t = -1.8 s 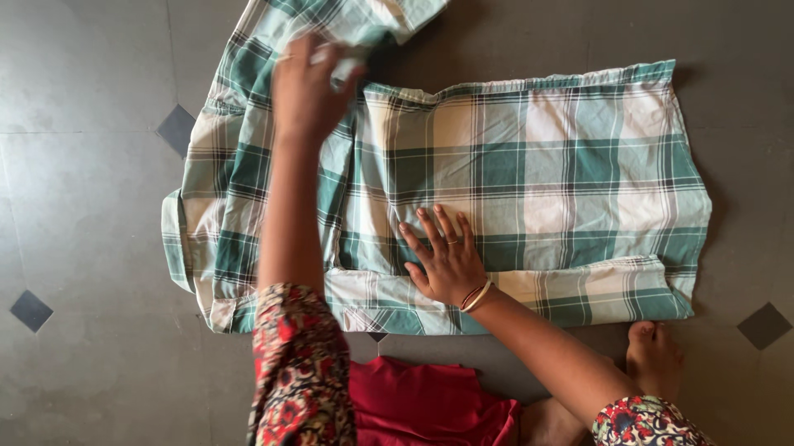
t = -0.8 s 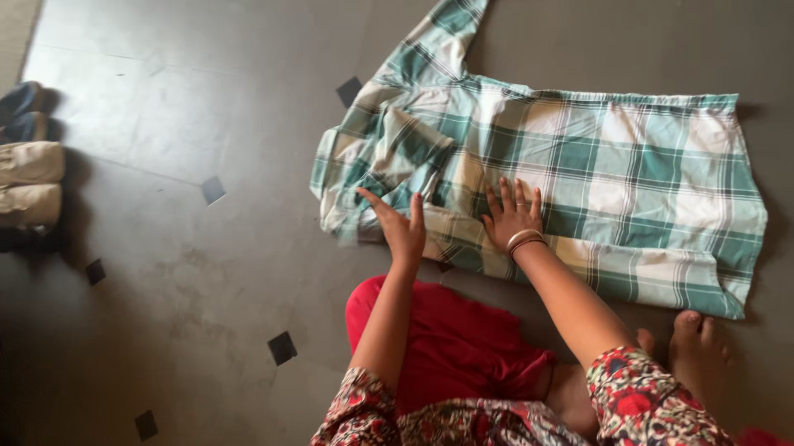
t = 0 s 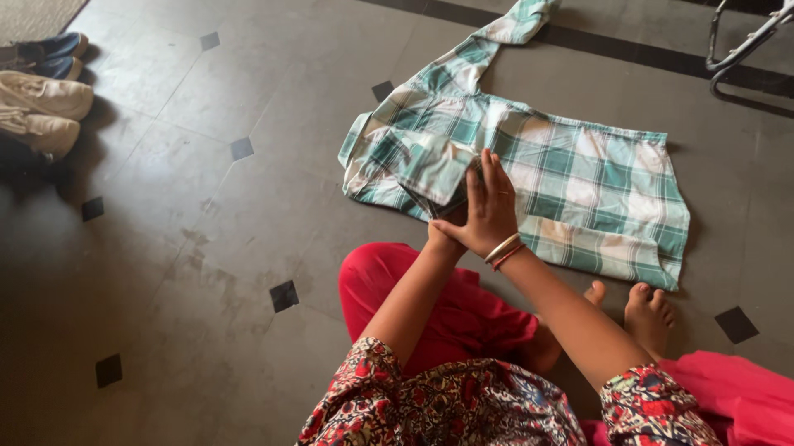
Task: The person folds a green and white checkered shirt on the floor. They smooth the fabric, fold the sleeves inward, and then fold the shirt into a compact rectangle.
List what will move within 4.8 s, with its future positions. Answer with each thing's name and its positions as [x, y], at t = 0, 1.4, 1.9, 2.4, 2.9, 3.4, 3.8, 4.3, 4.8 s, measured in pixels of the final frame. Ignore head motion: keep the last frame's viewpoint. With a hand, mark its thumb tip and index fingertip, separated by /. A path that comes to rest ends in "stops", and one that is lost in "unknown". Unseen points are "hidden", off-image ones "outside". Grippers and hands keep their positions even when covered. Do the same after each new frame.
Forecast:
green and white checkered shirt: [521, 173] [494, 160] [487, 167] [488, 167] [476, 154] [467, 156] [458, 155] [460, 155] [430, 137]
left hand: [481, 210]/[477, 179] [379, 180]/[377, 177] [391, 168]/[388, 146] [377, 176]/[385, 151] [388, 188]/[392, 161] [383, 182]/[391, 165] [384, 181]/[392, 165] [384, 178]/[392, 163] [401, 160]/[397, 161]
right hand: [434, 225]/[471, 162] [426, 264]/[409, 252] [444, 181]/[446, 172] [450, 186]/[455, 173] [395, 194]/[402, 158] [442, 262]/[432, 251] [436, 315]/[428, 263] [456, 293]/[438, 272] [508, 91]/[496, 78]

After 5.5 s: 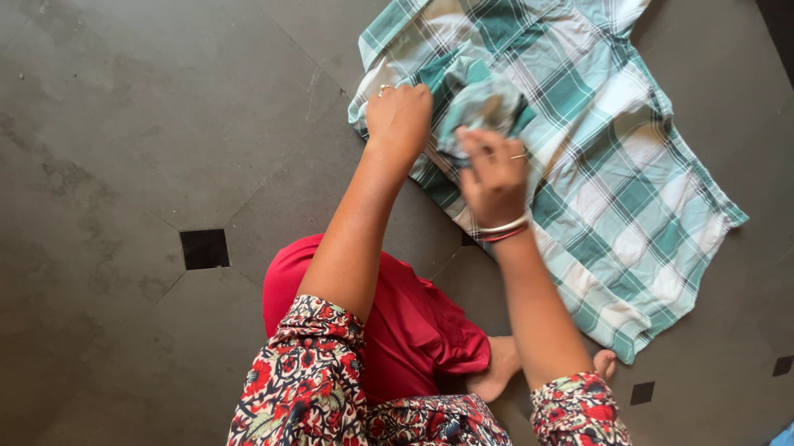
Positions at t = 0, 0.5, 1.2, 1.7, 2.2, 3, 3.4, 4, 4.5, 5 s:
green and white checkered shirt: [552, 149] [545, 146] [543, 150] [542, 149] [541, 150] [545, 144] [549, 157] [555, 164] [554, 166] [577, 177]
left hand: [414, 120]/[415, 108] [463, 90]/[430, 108] [486, 105]/[492, 97] [476, 103]/[444, 62] [466, 106]/[437, 68] [446, 117]/[471, 83] [454, 131]/[466, 86] [456, 123]/[463, 78] [450, 116]/[456, 71] [482, 156]/[495, 112]
right hand: [474, 166]/[463, 131] [491, 143]/[493, 120] [445, 216]/[424, 194] [462, 170]/[455, 146] [455, 121]/[462, 102] [480, 124]/[501, 87] [457, 151]/[480, 116] [449, 145]/[477, 111] [533, 240]/[554, 215] [497, 211]/[525, 190]

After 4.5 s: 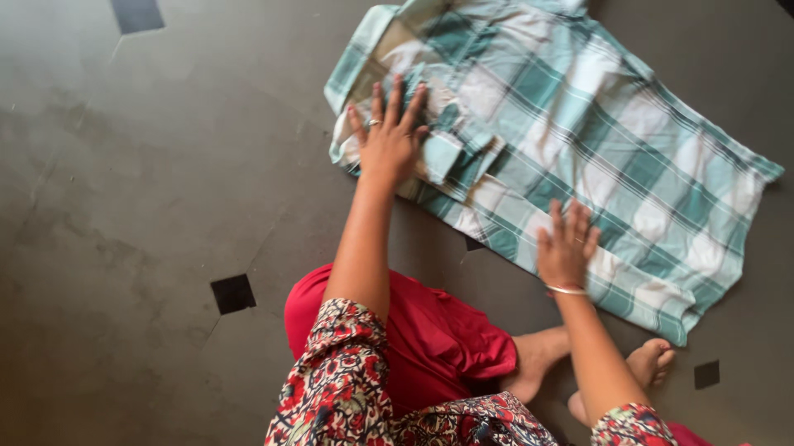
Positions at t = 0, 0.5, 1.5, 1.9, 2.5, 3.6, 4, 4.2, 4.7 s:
green and white checkered shirt: [540, 155] [567, 161] [566, 156] [563, 156] [579, 162] [541, 121] [547, 124] [532, 158] [559, 153]
left hand: [426, 129]/[421, 88] [465, 160]/[466, 117] [464, 160]/[456, 114] [465, 159]/[458, 114] [504, 162]/[497, 112] [476, 135]/[474, 95] stops
right hand: [540, 231]/[557, 202] [497, 209]/[520, 183] [592, 270]/[616, 247] [675, 318]/[705, 313] [630, 194]/[664, 172] [506, 11]/outside outside outside outside

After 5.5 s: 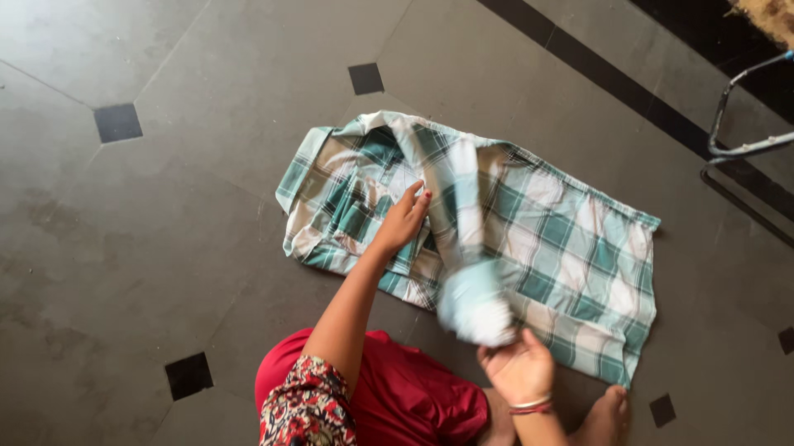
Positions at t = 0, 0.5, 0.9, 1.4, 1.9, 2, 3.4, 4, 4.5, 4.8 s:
green and white checkered shirt: [478, 229] [465, 228] [470, 233] [480, 233] [483, 234] [481, 234] [491, 252] [488, 257] [486, 251] [482, 253]
left hand: [429, 195]/[420, 180] [440, 217]/[415, 187] [474, 256]/[457, 256] [472, 250]/[484, 251] [468, 290]/[477, 271] [462, 285]/[471, 260] [473, 268]/[477, 248] [388, 203]/[363, 222] [341, 189]/[336, 174] [361, 189]/[345, 165]
right hand: [532, 330]/[512, 320] [486, 321]/[491, 281] [512, 287]/[481, 281] [461, 331]/[470, 293] [515, 198]/[520, 167] [534, 200]/[526, 169] [457, 336]/[450, 294] [499, 393]/[482, 370] [408, 406]/[422, 410] [471, 272]/[475, 256]

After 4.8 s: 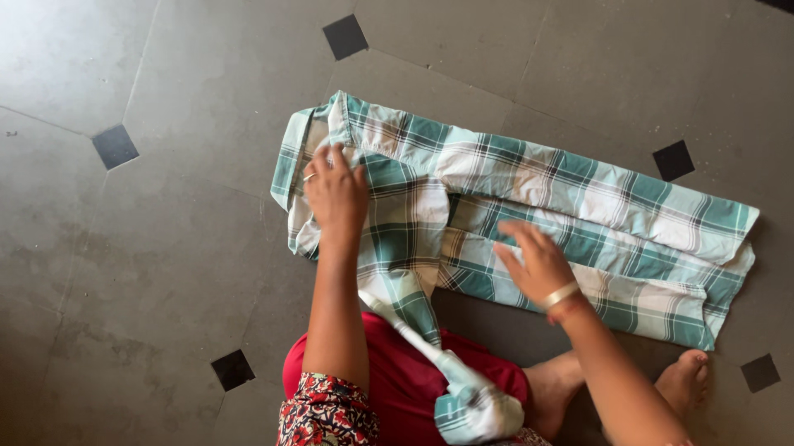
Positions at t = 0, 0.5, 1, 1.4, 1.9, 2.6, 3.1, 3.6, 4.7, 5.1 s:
green and white checkered shirt: [509, 223] [506, 226] [506, 228] [513, 228] [507, 235] [505, 235] [502, 236] [516, 230] [527, 230] [514, 231]
left hand: [362, 171]/[339, 149] [356, 166]/[349, 138] [336, 170]/[338, 149] [334, 168]/[338, 145] [336, 178]/[340, 156] [435, 199]/[428, 164] [435, 202]/[424, 162] [437, 202]/[426, 161] [458, 196]/[453, 166] [354, 165]/[335, 146]
right hand: [495, 250]/[500, 229] [512, 193]/[490, 165] [623, 237]/[622, 203] [724, 258]/[735, 225] [697, 285]/[713, 243] [504, 223]/[515, 186] [701, 224]/[738, 206] [448, 192]/[466, 154] [476, 234]/[489, 198] [517, 234]/[530, 200]

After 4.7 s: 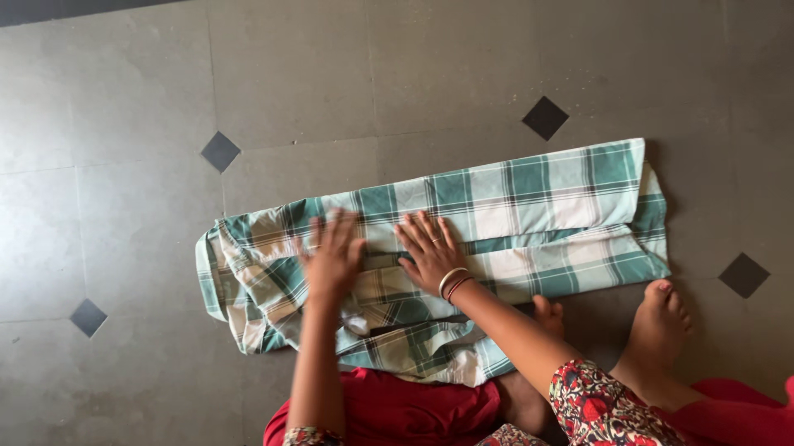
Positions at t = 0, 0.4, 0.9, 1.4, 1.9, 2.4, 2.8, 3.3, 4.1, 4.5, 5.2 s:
green and white checkered shirt: [440, 242] [431, 247] [435, 249] [429, 249] [429, 249] [429, 249] [437, 247] [434, 246] [440, 245] [435, 257] [419, 342]
left hand: [362, 241]/[351, 215] [263, 251]/[242, 241] [310, 230]/[280, 208] [339, 232]/[320, 205] [362, 235]/[354, 211] [294, 242]/[277, 219] [323, 258]/[313, 235] [333, 307]/[311, 284] [440, 361]/[429, 332] [435, 357]/[427, 326] [293, 345]/[291, 333]
right hand: [398, 264]/[394, 228] [434, 248]/[432, 214] [440, 249]/[436, 215] [441, 249]/[437, 215] [441, 250]/[438, 215] [440, 247]/[438, 212] [437, 245]/[436, 210] [470, 353]/[455, 303] [487, 358]/[472, 334] [491, 290]/[487, 275] outside

